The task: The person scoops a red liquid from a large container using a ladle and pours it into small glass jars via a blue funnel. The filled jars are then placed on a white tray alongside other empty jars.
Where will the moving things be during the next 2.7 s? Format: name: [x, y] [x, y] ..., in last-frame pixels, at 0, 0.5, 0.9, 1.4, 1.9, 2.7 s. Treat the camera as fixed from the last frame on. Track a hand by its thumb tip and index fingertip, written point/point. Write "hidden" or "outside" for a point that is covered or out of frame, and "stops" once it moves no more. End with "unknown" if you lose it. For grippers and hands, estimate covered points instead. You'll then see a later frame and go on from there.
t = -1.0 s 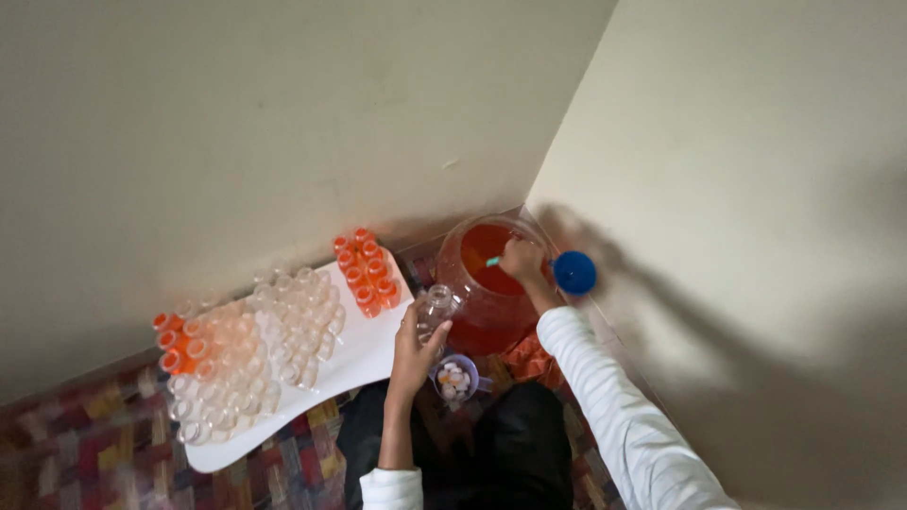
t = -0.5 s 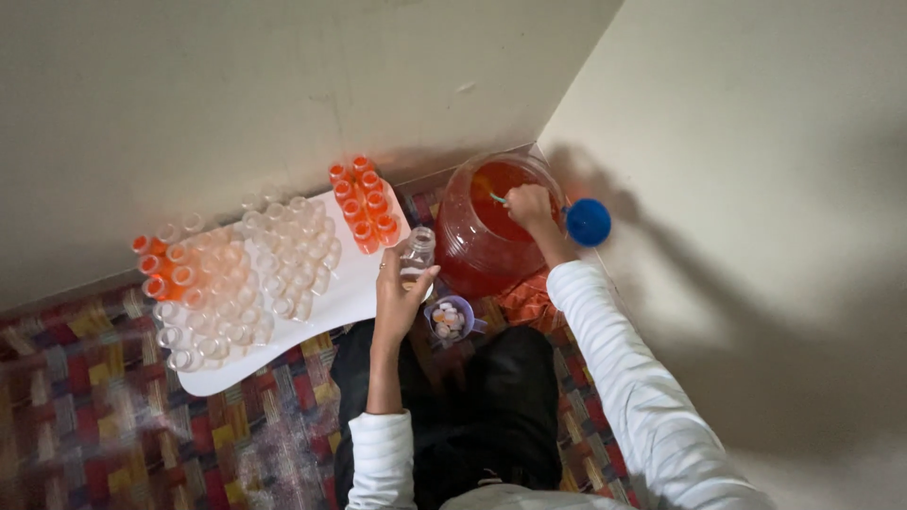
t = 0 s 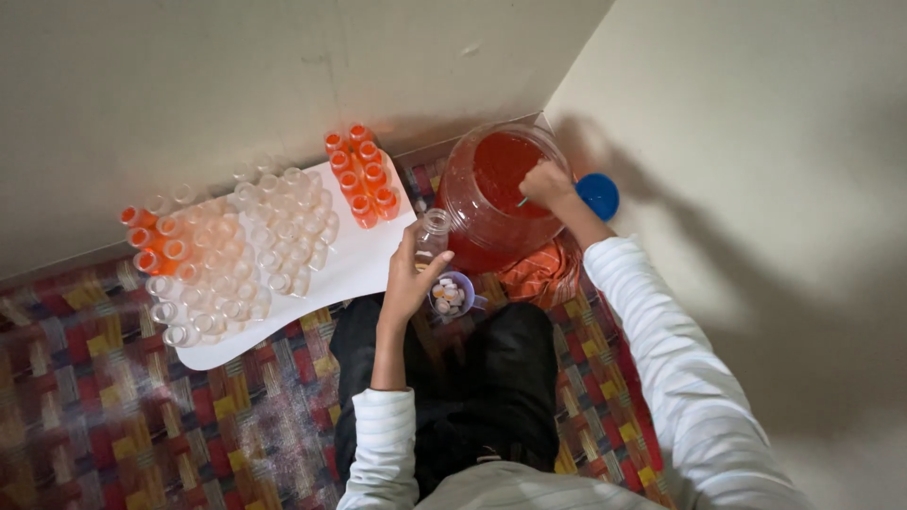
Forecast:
ladle with teal handle: [523, 203] [517, 195] [512, 188] [503, 204] [506, 159] [513, 169]
left hand: [449, 249]/[427, 220] [456, 253]/[438, 220] [471, 262]/[449, 229] [440, 248]/[437, 222] [457, 256]/[443, 229] [448, 254]/[447, 231]
right hand: [527, 182]/[531, 188] [522, 179]/[527, 182] [520, 185]/[532, 181] [504, 200]/[513, 197] [520, 155]/[519, 152] [526, 173]/[529, 175]

